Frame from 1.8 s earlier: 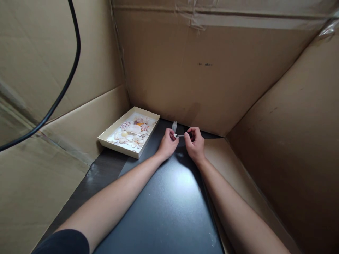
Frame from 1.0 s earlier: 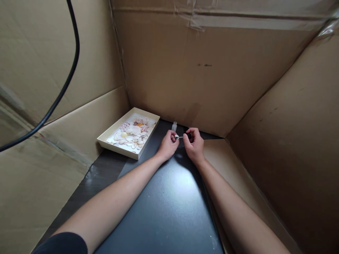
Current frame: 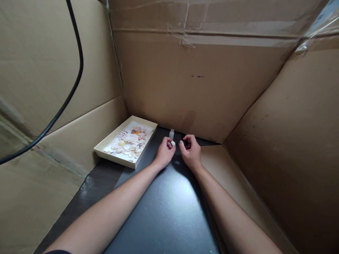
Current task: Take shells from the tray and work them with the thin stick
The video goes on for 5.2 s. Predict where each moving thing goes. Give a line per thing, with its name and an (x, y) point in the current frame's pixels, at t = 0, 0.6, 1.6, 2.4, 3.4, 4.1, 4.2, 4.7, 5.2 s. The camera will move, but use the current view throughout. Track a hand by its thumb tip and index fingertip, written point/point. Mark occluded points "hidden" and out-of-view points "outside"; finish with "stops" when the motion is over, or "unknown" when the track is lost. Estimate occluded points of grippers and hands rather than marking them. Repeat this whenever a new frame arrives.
thin stick: (179, 144) (179, 143) (174, 139) (174, 140) stops

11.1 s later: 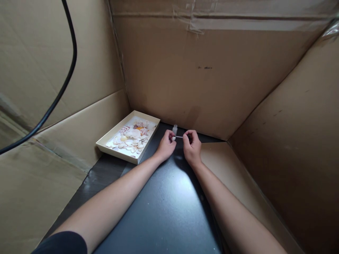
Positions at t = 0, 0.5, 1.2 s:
left hand: (173, 142)/(174, 137) (173, 142)/(173, 137) (180, 143)/(180, 140)
right hand: (184, 135)/(184, 136) (183, 135)/(184, 136) (180, 136)/(177, 136)

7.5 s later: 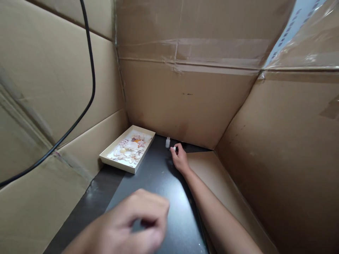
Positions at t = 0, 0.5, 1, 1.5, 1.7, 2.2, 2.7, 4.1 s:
small pale shell: (175, 148) hidden hidden hidden (164, 150) (164, 149) (164, 150) hidden

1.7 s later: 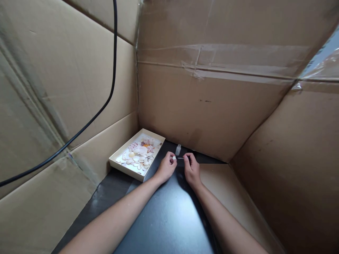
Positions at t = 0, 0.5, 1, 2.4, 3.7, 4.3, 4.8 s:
thin stick: (181, 158) (179, 158) (180, 157) (180, 161) (184, 141) (181, 144) (179, 145)
left hand: (176, 159)/(175, 158) (176, 161)/(176, 158) (176, 160)/(176, 158) (142, 167)/(149, 164) (172, 177)/(169, 184) (170, 178)/(169, 184) (172, 180)/(170, 186)
right hand: (186, 156)/(184, 158) (184, 156)/(182, 157) (183, 156)/(182, 158) (183, 156)/(182, 161) (186, 137)/(188, 138) (180, 140)/(183, 141) (178, 143)/(178, 142)

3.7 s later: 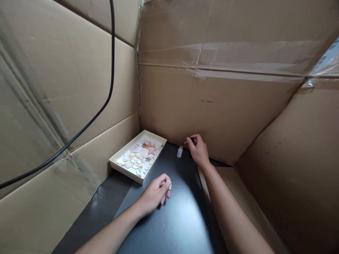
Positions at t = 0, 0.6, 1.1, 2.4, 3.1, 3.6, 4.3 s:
thin stick: (185, 143) (182, 145) (181, 147) (189, 158) (186, 159) stops
round white shell: (169, 185) (168, 184) (169, 185) (176, 164) (179, 161) stops
left hand: (172, 180)/(169, 187) (170, 181)/(169, 188) (173, 183)/(170, 190) (178, 166)/(178, 163) (181, 164)/(180, 161) stops
right hand: (188, 139)/(190, 139) (181, 142)/(184, 143) (180, 145)/(180, 144) (195, 155)/(196, 154) (192, 158)/(192, 156) stops

